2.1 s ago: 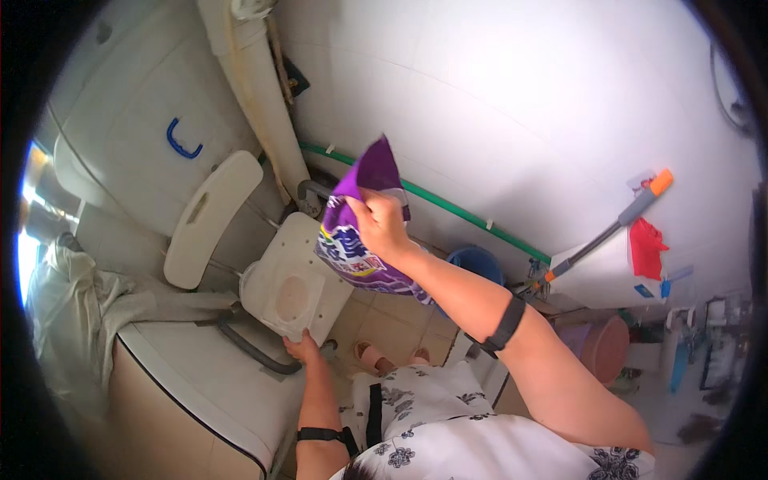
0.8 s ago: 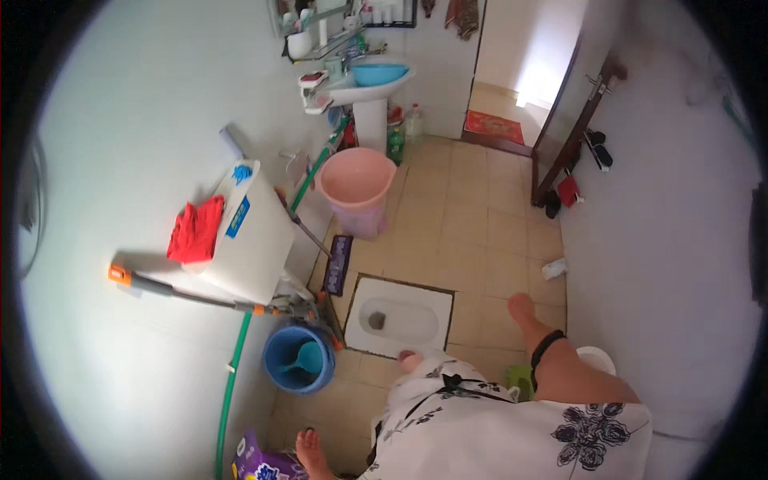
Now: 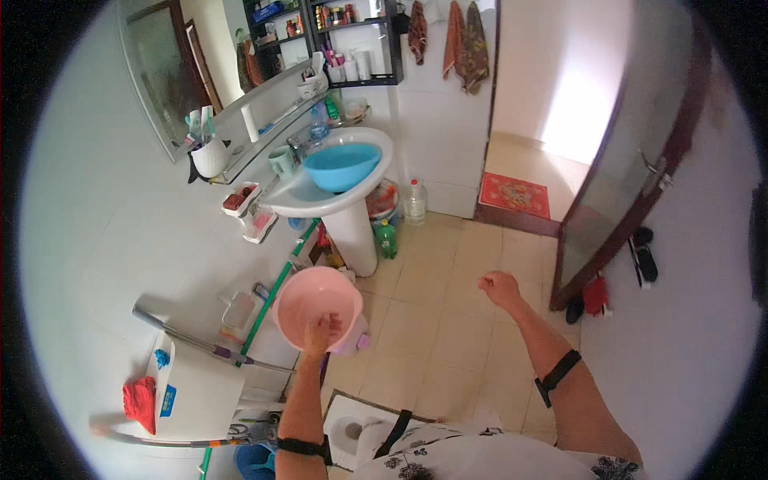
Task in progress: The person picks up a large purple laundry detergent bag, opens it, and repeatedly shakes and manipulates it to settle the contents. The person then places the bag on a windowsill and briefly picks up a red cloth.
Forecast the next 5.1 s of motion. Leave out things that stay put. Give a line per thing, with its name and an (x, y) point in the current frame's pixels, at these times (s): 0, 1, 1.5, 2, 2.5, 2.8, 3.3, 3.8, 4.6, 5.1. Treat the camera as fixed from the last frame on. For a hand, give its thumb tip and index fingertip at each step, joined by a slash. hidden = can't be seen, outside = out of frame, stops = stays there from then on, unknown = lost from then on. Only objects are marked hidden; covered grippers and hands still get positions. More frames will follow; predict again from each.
left hand: (325, 313)/(336, 317) (327, 207)/(308, 207) (351, 193)/(325, 195) (505, 450)/(504, 455) outside outside outside outside unknown
right hand: (480, 282)/(483, 284) (376, 164)/(372, 152) (380, 149)/(377, 143) (414, 232)/(413, 227) (298, 381)/(291, 383) (265, 474)/(264, 473) outside outside unknown

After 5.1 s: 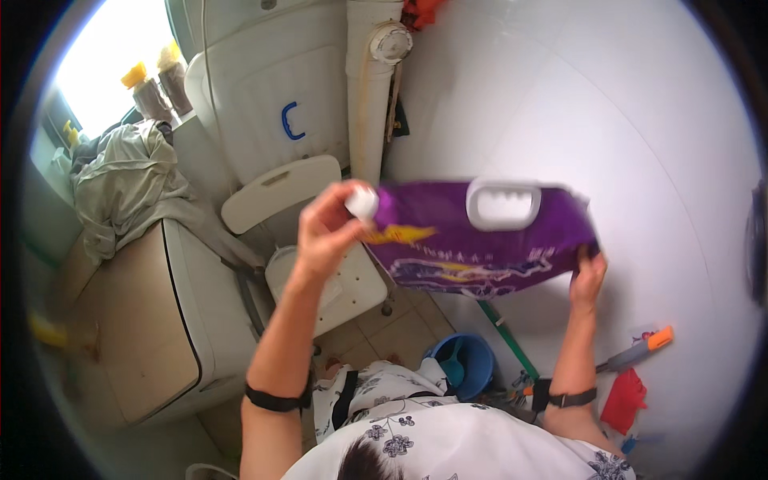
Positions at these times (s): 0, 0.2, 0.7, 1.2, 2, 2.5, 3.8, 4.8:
large purple detergent bag: (478, 244) (443, 194) (415, 239) (434, 242) (364, 245) (374, 247) (377, 246) (366, 282)
small white spout cap: (362, 203) (262, 122) (305, 200) hidden hidden hidden hidden hidden
left hand: (368, 226)/(365, 192) (352, 222)/(343, 187) (325, 206)/(282, 153) (488, 216)/(486, 194) (271, 227)/(274, 233) (285, 249)/(289, 250) (330, 291)/(297, 284) (337, 297)/(332, 300)
right hand: (584, 243)/(582, 230) (607, 190)/(599, 180) (495, 207)/(481, 198) (482, 292)/(485, 236) (470, 219)/(475, 220) (465, 223)/(470, 223) (446, 227)/(459, 221) (363, 273)/(364, 273)

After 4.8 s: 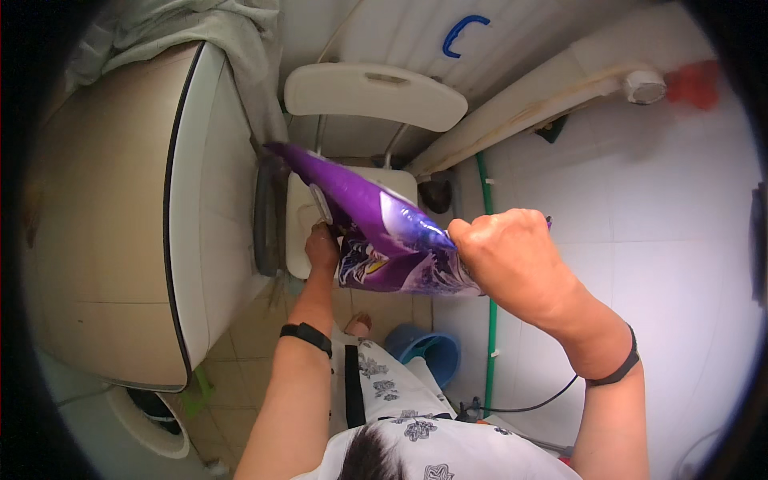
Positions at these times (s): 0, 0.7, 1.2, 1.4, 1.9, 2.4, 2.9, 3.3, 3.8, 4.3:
large purple detergent bag: (384, 234) (376, 232) (425, 255) (433, 252) (407, 224) (412, 223) (417, 224) (423, 226) (430, 225) (440, 230)
left hand: (336, 231)/(329, 231) (347, 244)/(334, 203) (441, 242)/(445, 218) (426, 233)/(424, 219) (421, 241)/(413, 226) (400, 213)/(386, 201) (364, 201)/(344, 189) (350, 199)/(332, 190) (348, 195)/(334, 183) (345, 180)/(330, 174)
right hand: (475, 247)/(476, 247) (464, 246)/(466, 244) (465, 234)/(469, 229) (476, 233)/(476, 209) (410, 260)/(424, 224) (464, 237)/(475, 232) (507, 232)/(510, 227) (510, 235)/(524, 228) (521, 236)/(533, 234) (527, 234)/(544, 231)

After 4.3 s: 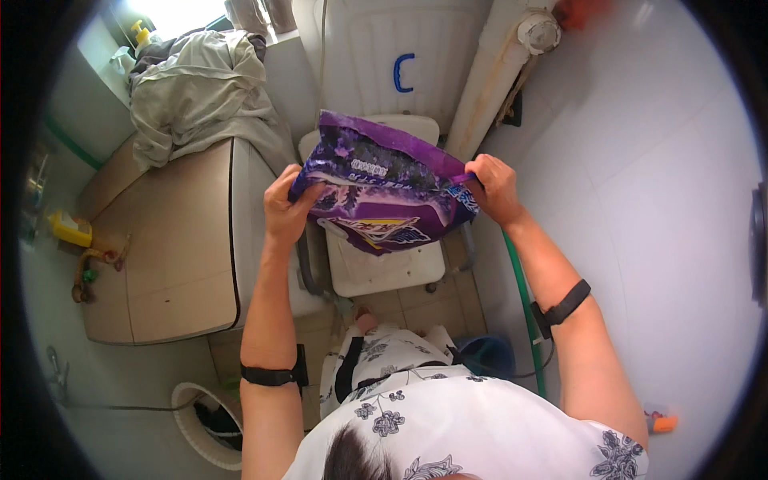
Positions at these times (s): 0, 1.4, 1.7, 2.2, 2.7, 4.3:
large purple detergent bag: (384, 194) (385, 195) (387, 199) (394, 197) (394, 200) (403, 208)
left hand: (323, 184)/(315, 183) (337, 193)/(334, 186) (347, 197)/(342, 191) stops
right hand: (462, 181)/(468, 173) (454, 192)/(462, 172) (454, 191)/(459, 182) (477, 190)/(485, 187) (476, 189)/(481, 192) (494, 214)/(494, 215)

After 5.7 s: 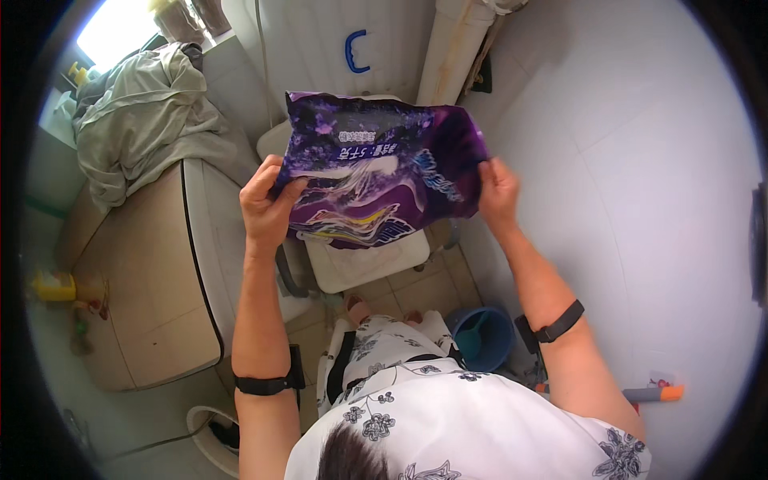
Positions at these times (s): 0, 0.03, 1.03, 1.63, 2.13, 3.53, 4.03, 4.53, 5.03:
large purple detergent bag: (374, 180) (375, 181) (382, 189) (381, 183) (385, 182) (378, 186) (382, 188) (389, 187) (390, 186)
left hand: (308, 180)/(297, 177) (308, 180)/(298, 177) (302, 185)/(296, 177) (300, 179)/(295, 162) (302, 173)/(296, 156) (289, 173)/(282, 165) (290, 176)/(284, 171) (295, 174)/(290, 170) (310, 177)/(301, 173)
right hand: (469, 168)/(479, 180) (468, 170)/(478, 181) (500, 154)/(501, 151) (488, 166)/(487, 169) (485, 165)/(484, 167) (505, 157)/(496, 162) (513, 159)/(506, 165) (509, 163)/(504, 168) (504, 162)/(495, 172)

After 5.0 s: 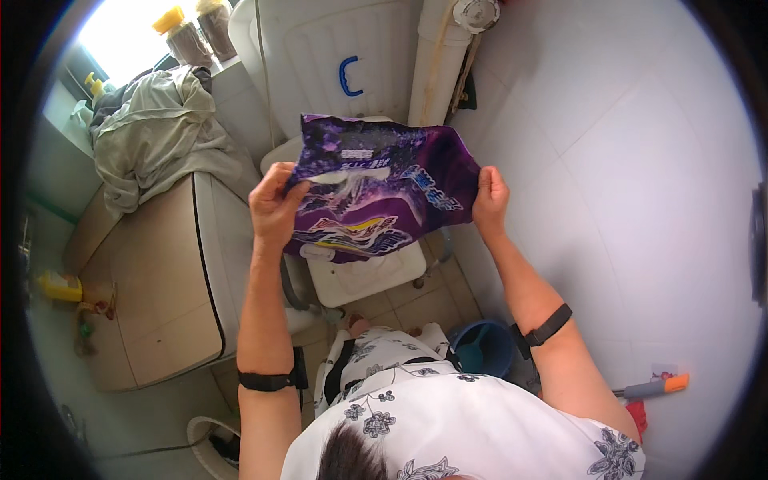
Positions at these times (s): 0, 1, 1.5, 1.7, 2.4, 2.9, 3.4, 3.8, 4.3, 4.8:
large purple detergent bag: (378, 192) (368, 206) (358, 210) (360, 215) (361, 213) (374, 217) (371, 219) (377, 214) (380, 222) (382, 219)
left hand: (308, 184)/(300, 180) (334, 193)/(327, 189) (318, 227)/(306, 196) (296, 243)/(287, 225) (285, 231)/(280, 227) (289, 232)/(285, 227) (294, 239)/(290, 233) (291, 233)/(288, 227) (298, 230)/(292, 225) (298, 220)/(292, 215)
right hand: (483, 166)/(475, 177) (402, 189)/(403, 125) (412, 174)/(410, 169) (415, 175)/(408, 169) (448, 172)/(442, 163) (458, 174)/(447, 163) (453, 193)/(448, 185) (459, 195)/(457, 187) (467, 199)/(472, 195) (472, 193)/(477, 192)

